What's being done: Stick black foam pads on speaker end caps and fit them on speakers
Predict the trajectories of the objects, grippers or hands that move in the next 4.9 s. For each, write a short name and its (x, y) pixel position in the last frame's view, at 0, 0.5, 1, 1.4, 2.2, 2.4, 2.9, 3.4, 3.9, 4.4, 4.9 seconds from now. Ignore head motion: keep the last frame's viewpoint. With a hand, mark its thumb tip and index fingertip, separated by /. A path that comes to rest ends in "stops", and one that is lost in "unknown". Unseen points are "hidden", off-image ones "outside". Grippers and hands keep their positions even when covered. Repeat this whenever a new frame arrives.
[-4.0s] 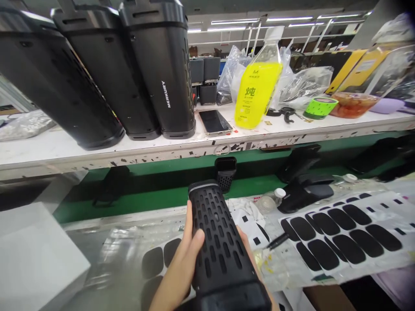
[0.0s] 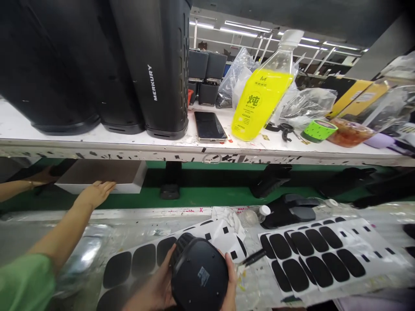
black speaker: (195, 258) (171, 275) (166, 262) (164, 253) (191, 227) (190, 225) (189, 257) (186, 297) (179, 310) (186, 309) (186, 310)
black foam pad: hidden hidden (192, 275) (192, 275) (191, 277) (192, 282) (282, 306) (194, 309) outside (196, 309) (195, 310)

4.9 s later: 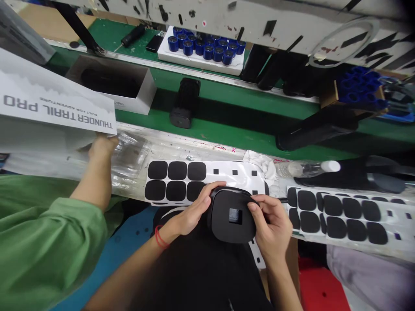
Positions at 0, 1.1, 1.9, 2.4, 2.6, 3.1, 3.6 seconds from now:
black foam pad: (233, 217) (233, 215) (233, 216) (232, 218) (231, 216) (229, 213) (230, 209)
left hand: (209, 194)/(225, 184) (218, 209)/(226, 184) (225, 202)/(228, 186) (229, 197)/(230, 190) (228, 191)/(230, 188) (230, 236)/(229, 180) (225, 187)/(229, 184)
right hand: (250, 202)/(250, 200) (248, 201)/(249, 199) (245, 208)/(246, 202) (245, 192)/(238, 188) (246, 208)/(240, 188) (235, 231)/(247, 191) (231, 214)/(241, 188)

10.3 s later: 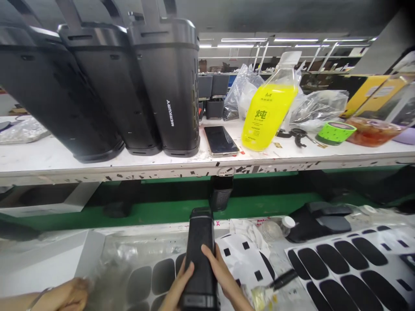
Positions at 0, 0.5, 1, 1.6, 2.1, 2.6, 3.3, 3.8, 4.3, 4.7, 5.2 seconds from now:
black speaker: (200, 259) (192, 199) (187, 199) (177, 198) stops
black speaker: (221, 193) (221, 193) (215, 193) (217, 221) (227, 261) (187, 297) (164, 310) (195, 281) (221, 256) (222, 274) (220, 307)
black foam pad: hidden hidden hidden hidden hidden hidden outside outside outside (247, 309) (228, 307)
left hand: (190, 255)/(195, 248) (192, 193)/(189, 192) unknown

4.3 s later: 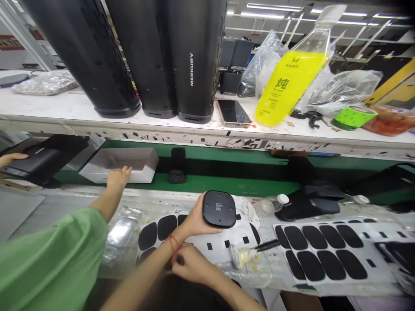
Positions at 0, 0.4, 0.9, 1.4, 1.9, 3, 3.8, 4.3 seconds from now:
black speaker: (219, 212) (217, 224) (215, 246) (214, 246) (216, 247) (214, 245) (215, 239) (212, 244)
black foam pad: (180, 259) (235, 245) (220, 246) (218, 246) (218, 246) (217, 244) (215, 235) (213, 239)
left hand: (213, 214)/(207, 192) (221, 247)/(208, 204) (222, 273)/(205, 221) (206, 274)/(206, 219) (196, 238)/(206, 221) (207, 255)/(205, 220) (214, 247)/(205, 215) (205, 216)/(208, 215)
right hand: (177, 266)/(173, 267) (238, 238)/(242, 231) (222, 230)/(227, 231) (220, 230)/(227, 231) (220, 231)/(228, 233) (219, 229)/(226, 231) (221, 243)/(227, 217) (221, 248)/(226, 221)

